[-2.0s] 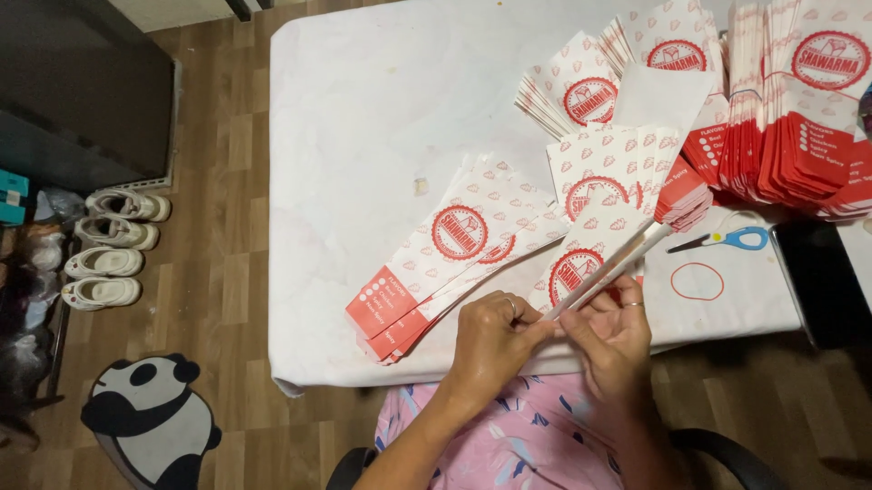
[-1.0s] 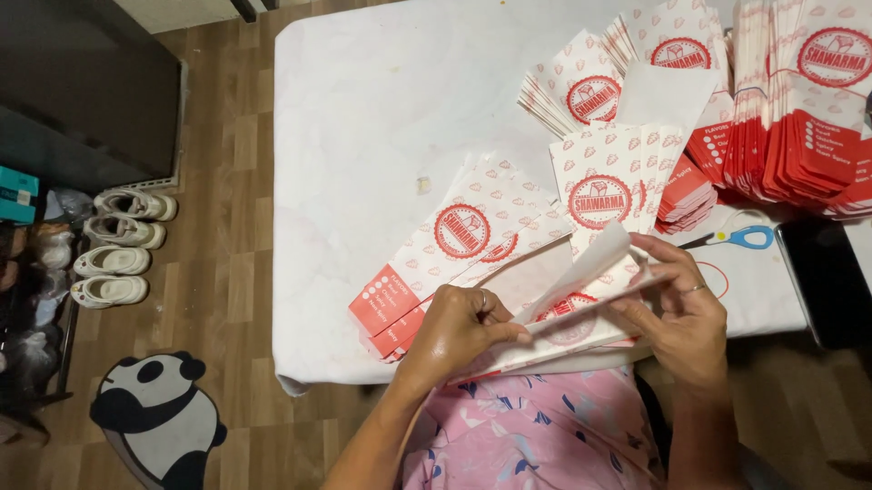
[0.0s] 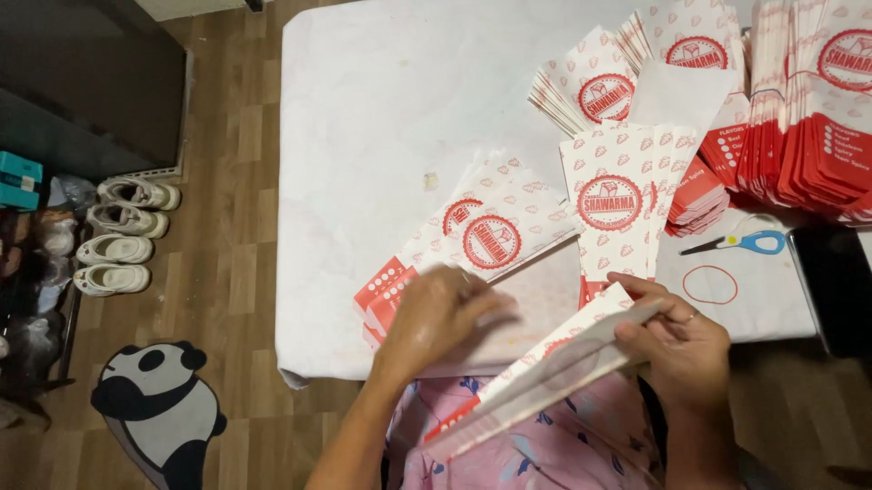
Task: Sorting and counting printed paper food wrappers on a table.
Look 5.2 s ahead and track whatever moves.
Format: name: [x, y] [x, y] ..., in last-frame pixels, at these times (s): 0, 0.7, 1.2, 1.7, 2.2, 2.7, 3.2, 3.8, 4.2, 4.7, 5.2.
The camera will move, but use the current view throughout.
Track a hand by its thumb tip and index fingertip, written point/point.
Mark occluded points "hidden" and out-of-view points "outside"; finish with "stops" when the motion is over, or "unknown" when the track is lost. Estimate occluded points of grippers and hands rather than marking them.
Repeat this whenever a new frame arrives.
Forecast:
bunch of folded shawarma wrappers: [545, 374] [564, 341] [565, 342] [573, 335] [632, 417] [551, 357] [569, 331] [601, 371] [562, 353] [569, 342] [598, 374]
red and white shawarma wrapper: hidden hidden hidden hidden [484, 256] [459, 243] [455, 247] hidden hidden hidden hidden
red and white shawarma wrapper: hidden hidden hidden hidden hidden hidden hidden [495, 269] [451, 239] stops
left hand: [515, 310]/[492, 318] [536, 350]/[508, 357] [521, 342]/[510, 355] [526, 346]/[513, 349] [428, 243]/[428, 247] [476, 279]/[472, 283] [514, 346]/[497, 351] [434, 259]/[432, 260] [466, 272]/[445, 275] [521, 361]/[505, 362] [438, 282]/[438, 285]
right hand: [619, 326]/[629, 298] [619, 332]/[655, 297] [633, 332]/[649, 312] [626, 340]/[645, 309] [776, 405]/[745, 394] [621, 330]/[623, 314] [617, 337]/[662, 295] [687, 392]/[704, 372] [632, 339]/[642, 312] [619, 339]/[657, 295] [733, 370]/[699, 371]

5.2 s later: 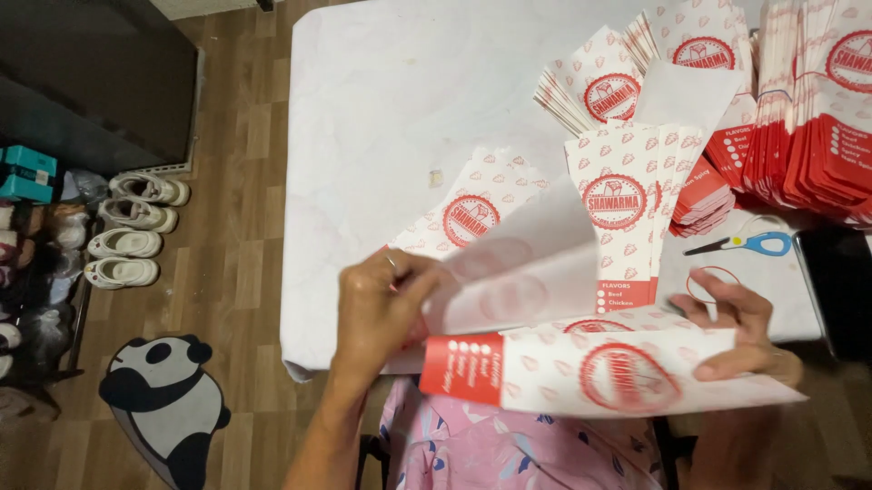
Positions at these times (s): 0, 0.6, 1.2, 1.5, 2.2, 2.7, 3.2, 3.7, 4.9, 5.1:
bunch of folded shawarma wrappers: [599, 370] [560, 353] [573, 340] [511, 302] [535, 312] [642, 395] [608, 334] [611, 344] [490, 257] [488, 264]
red and white shawarma wrapper: [504, 276] [468, 242] [468, 242] [468, 242] hidden hidden hidden hidden hidden hidden
red and white shawarma wrapper: hidden hidden hidden hidden [493, 255] [470, 230] [470, 240] [470, 240] hidden hidden
left hand: [442, 276]/[442, 279] [519, 332]/[508, 331] [529, 365]/[506, 357] [470, 301]/[461, 304] [458, 263]/[450, 268] [456, 254]/[454, 257] [583, 377]/[586, 371] [569, 369]/[548, 368] [466, 233]/[455, 246] [459, 229]/[449, 229]
right hand: [736, 367]/[702, 368] [628, 336]/[636, 305] [622, 347]/[644, 313] [671, 354]/[676, 341] [625, 336]/[623, 329] [764, 429]/[768, 381] [637, 321]/[663, 310] [671, 329]/[706, 293] [580, 340]/[581, 330] [576, 298]/[590, 260]

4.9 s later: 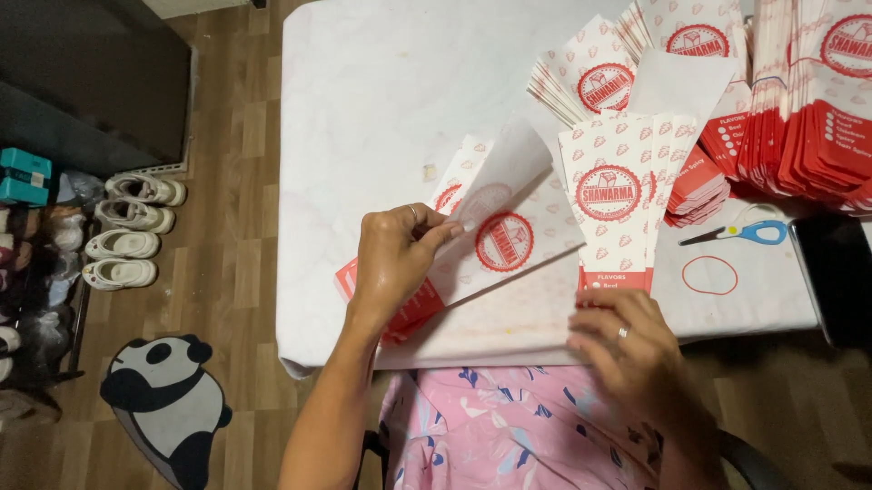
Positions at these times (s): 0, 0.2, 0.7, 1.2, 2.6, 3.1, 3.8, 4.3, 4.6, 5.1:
bunch of folded shawarma wrappers: [484, 252] [483, 258] [482, 264] [578, 352] [445, 241] [445, 241] [445, 241] [445, 241] [445, 241] hidden
bunch of folded shawarma wrappers: [610, 218] [610, 218] [610, 218] [610, 218] [646, 231] [536, 276] [565, 295] [579, 319] [573, 315] [614, 394]
red and white shawarma wrapper: hidden hidden [470, 209] [458, 226] hidden hidden hidden hidden hidden hidden
left hand: [459, 228]/[449, 241] [452, 224]/[443, 225] [444, 228]/[435, 229] [429, 211]/[425, 216] [438, 304]/[445, 314] [569, 324]/[526, 291] [521, 313]/[508, 328] [528, 341]/[513, 342] [523, 342]/[501, 343] [414, 223]/[426, 213]
right hand: [574, 333]/[575, 324] [570, 291]/[584, 253] [551, 263]/[551, 255] [744, 400]/[720, 351] [676, 267]/[694, 266] [565, 341]/[573, 324] [595, 306]/[639, 270] [618, 310]/[662, 263] [615, 324]/[626, 290] [764, 349]/[698, 358]

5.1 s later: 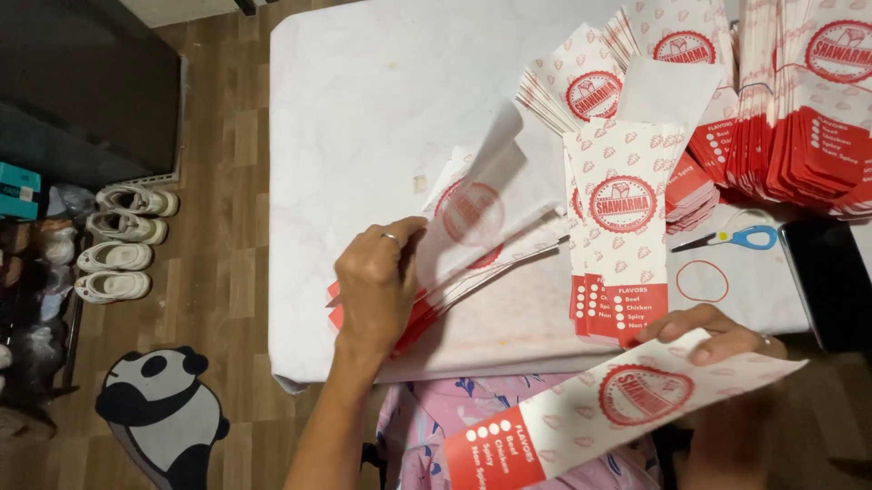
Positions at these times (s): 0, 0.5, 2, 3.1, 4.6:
bunch of folded shawarma wrappers: [613, 406] [571, 356] [574, 337] [620, 418] [575, 367]
red and white shawarma wrapper: [463, 225] [463, 246] [463, 246] hidden hidden
left hand: [408, 234]/[420, 225] [524, 350]/[509, 361] [531, 374]/[505, 366] [419, 255]/[417, 257] [415, 262]/[424, 257]
right hand: [762, 357]/[696, 366] [626, 324]/[622, 302] [620, 364]/[656, 288] [756, 391]/[703, 381] [685, 357]/[673, 347]

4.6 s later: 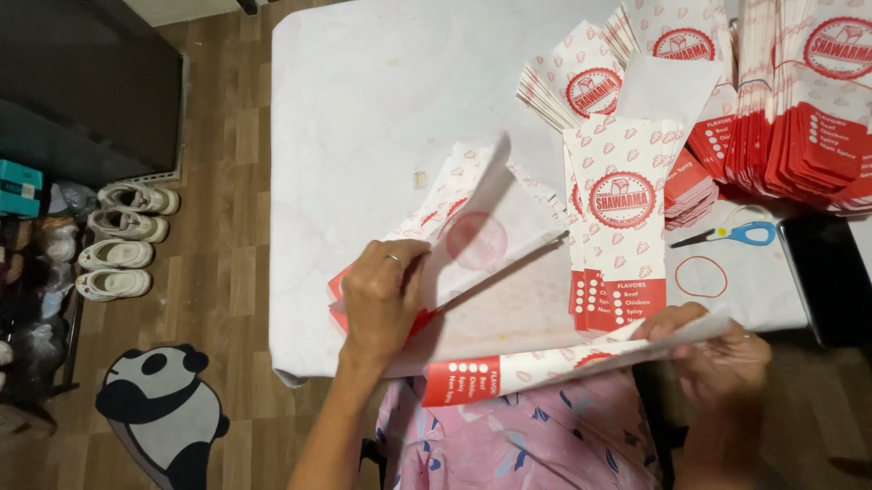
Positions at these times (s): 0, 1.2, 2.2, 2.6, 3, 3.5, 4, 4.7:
bunch of folded shawarma wrappers: [572, 362] [571, 341] [557, 370] [560, 349] [568, 336] [659, 429] [563, 344] [560, 353]
red and white shawarma wrapper: hidden hidden hidden hidden hidden [483, 258] [455, 245] [455, 245]
left hand: [412, 257]/[421, 252] [519, 360]/[494, 365] [441, 265]/[439, 259] [511, 353]/[495, 360] [520, 363]/[483, 363] [418, 269]/[406, 289] [483, 311]/[476, 321] [513, 362]/[499, 363]
right hand: [681, 350]/[668, 341] [629, 360]/[678, 311] [639, 345]/[644, 322] [617, 329]/[627, 301] [624, 347]/[662, 305] [753, 379]/[709, 374] [623, 334]/[637, 284] [612, 343]/[647, 306]

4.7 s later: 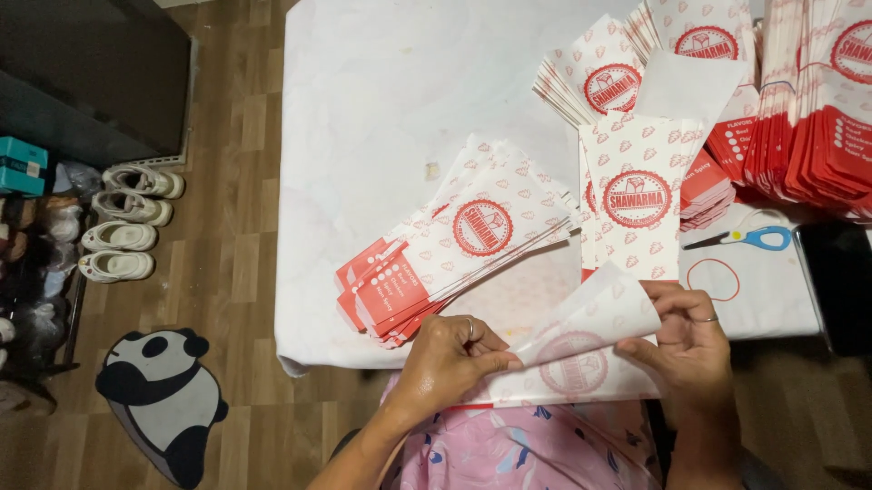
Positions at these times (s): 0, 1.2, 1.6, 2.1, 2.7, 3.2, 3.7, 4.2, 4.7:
bunch of folded shawarma wrappers: [570, 354] [635, 428] [578, 370] [567, 347] [567, 343] [650, 412] [526, 310] [452, 238] [452, 238]
bunch of folded shawarma wrappers: [639, 220] [639, 220] [639, 220] [639, 220] [639, 220] [639, 220] [639, 220] [639, 220] [662, 227]
red and white shawarma wrapper: hidden [500, 308] [462, 234] [460, 238] [460, 238] hidden hidden hidden hidden
left hand: [521, 361]/[507, 361] [454, 295]/[445, 296] [444, 262]/[431, 272] [517, 350]/[508, 350] [524, 363]/[499, 356] [427, 249]/[417, 260] [375, 246]/[402, 251] [394, 299]/[391, 269] [385, 285]/[373, 271]
right hand: [622, 345]/[660, 310] [748, 381]/[718, 355] [674, 351]/[674, 341] [627, 335]/[647, 297] [636, 350]/[663, 310] [781, 378]/[758, 371] [595, 266]/[593, 253] [630, 227]/[648, 202] [654, 263]/[666, 250]

